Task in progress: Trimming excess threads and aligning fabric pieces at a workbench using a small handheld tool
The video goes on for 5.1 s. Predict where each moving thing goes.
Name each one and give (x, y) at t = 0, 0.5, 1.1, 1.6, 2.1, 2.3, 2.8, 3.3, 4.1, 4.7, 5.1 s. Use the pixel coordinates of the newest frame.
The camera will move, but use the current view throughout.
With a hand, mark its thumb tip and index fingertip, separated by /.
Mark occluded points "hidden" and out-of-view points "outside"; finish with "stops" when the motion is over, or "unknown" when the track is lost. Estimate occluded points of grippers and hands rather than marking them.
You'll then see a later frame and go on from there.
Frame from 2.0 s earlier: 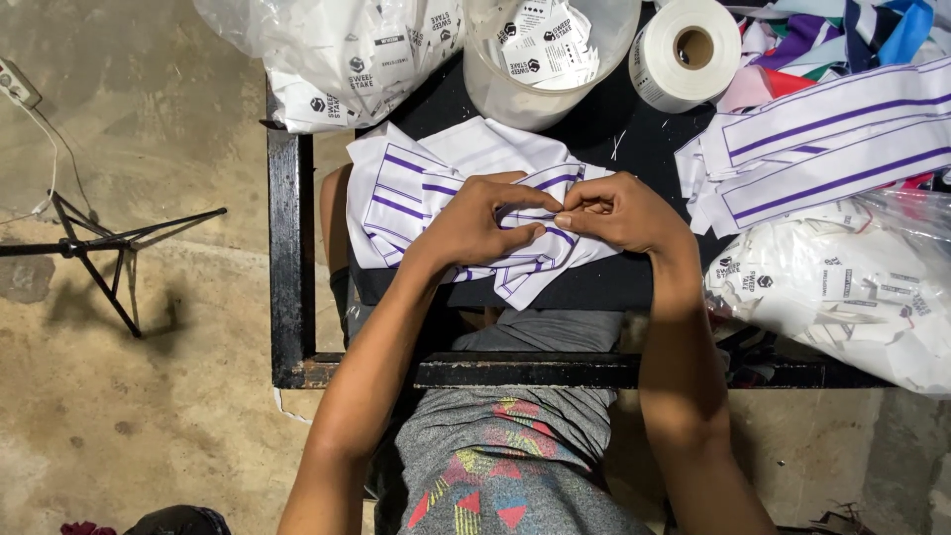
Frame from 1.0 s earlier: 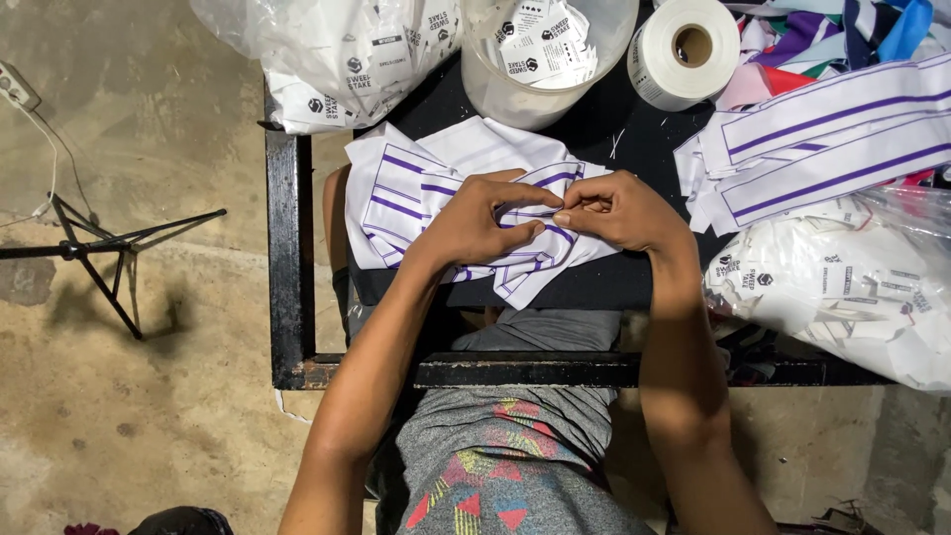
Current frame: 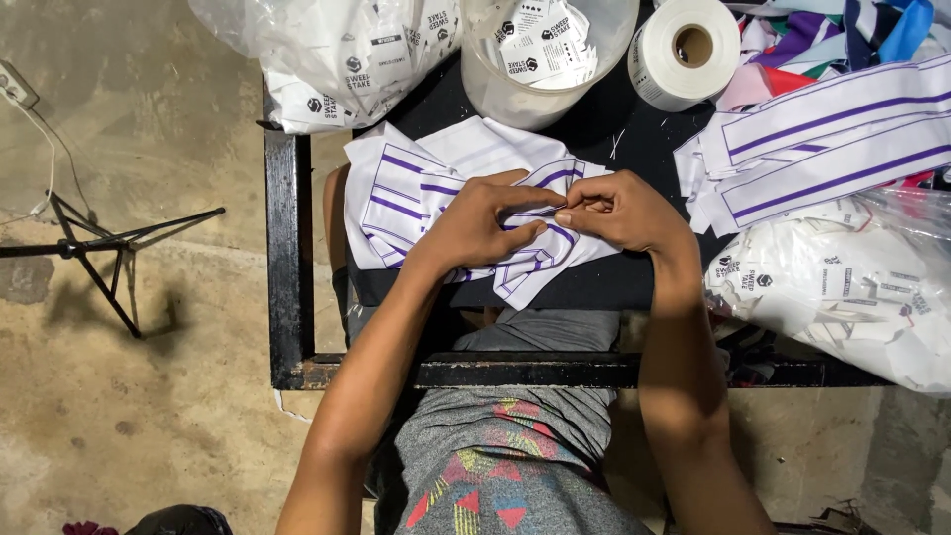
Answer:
left hand: (544, 230)/(564, 204) (545, 227)/(566, 201) (544, 227)/(567, 200) (545, 228)/(571, 199) (548, 227)/(572, 196) (549, 229)/(575, 195) (548, 227)/(574, 190) (546, 226)/(573, 188) (547, 227)/(570, 179) stops

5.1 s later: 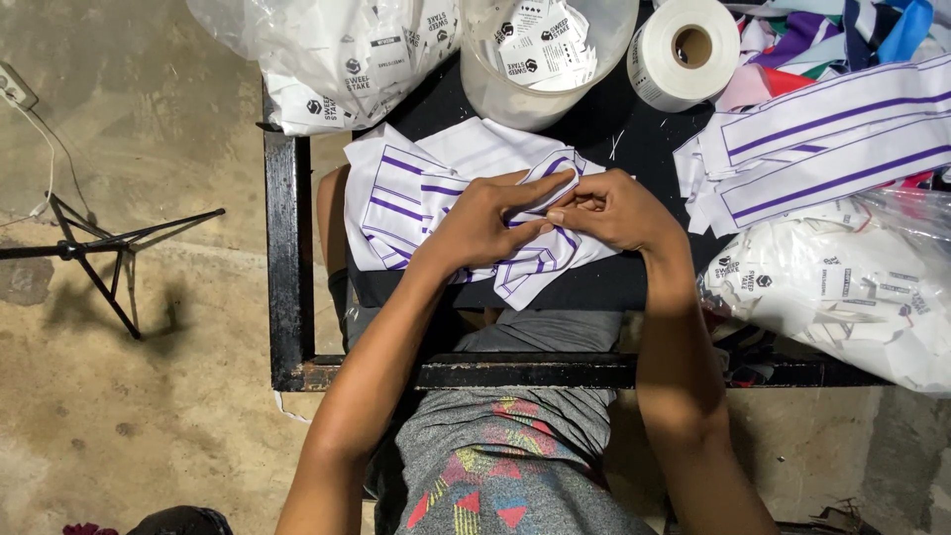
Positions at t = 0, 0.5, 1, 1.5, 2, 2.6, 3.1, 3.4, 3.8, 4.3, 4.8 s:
small red and green thread snips: (576, 205) (580, 207) (607, 178) (625, 184) (680, 164) (621, 165) (593, 195) (586, 206) (589, 219) (585, 213) (581, 208)
left hand: (546, 229)/(571, 176) (552, 229)/(573, 176) (521, 201)/(561, 181) (549, 215)/(557, 176) (559, 215)/(563, 187) (538, 205)/(536, 195) (530, 204)/(529, 178) (534, 210)/(534, 180) (531, 200)/(534, 176) (546, 214)/(540, 181) (541, 209)/(546, 180)
right hand: (551, 213)/(546, 213) (560, 218)/(554, 215) (556, 212)/(560, 197) (585, 204)/(596, 193) (629, 196)/(649, 190) (576, 174)/(579, 150) (572, 204)/(552, 196) (563, 214)/(552, 211) (565, 231)/(552, 225) (580, 222)/(567, 222) (572, 218)/(562, 216)

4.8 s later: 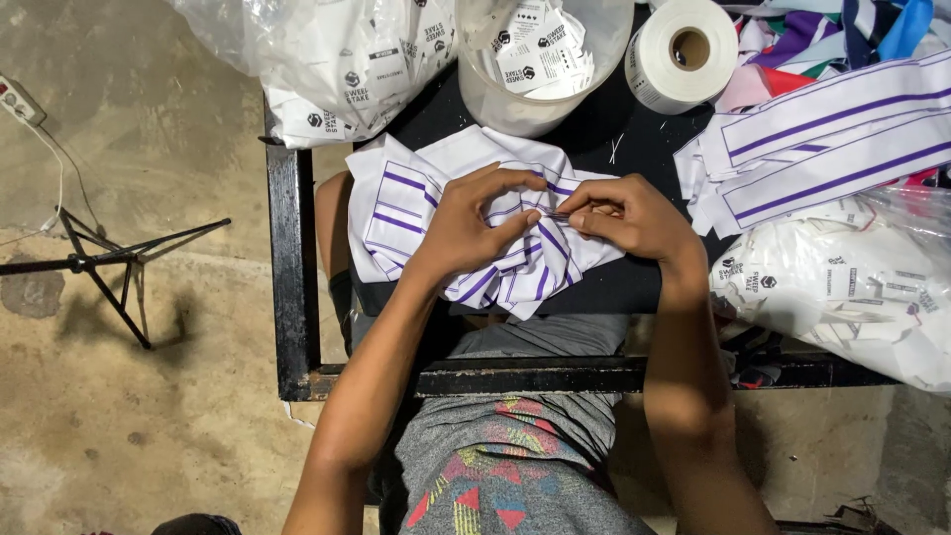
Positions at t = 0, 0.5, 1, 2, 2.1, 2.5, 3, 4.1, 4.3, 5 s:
left hand: (539, 215)/(544, 187) (536, 216)/(545, 189) (531, 214)/(542, 187) (548, 219)/(553, 184) (549, 220)/(553, 184) (547, 222)/(557, 187) (523, 214)/(548, 197) (541, 223)/(549, 209) (539, 222)/(547, 208) (552, 227)/(563, 209)

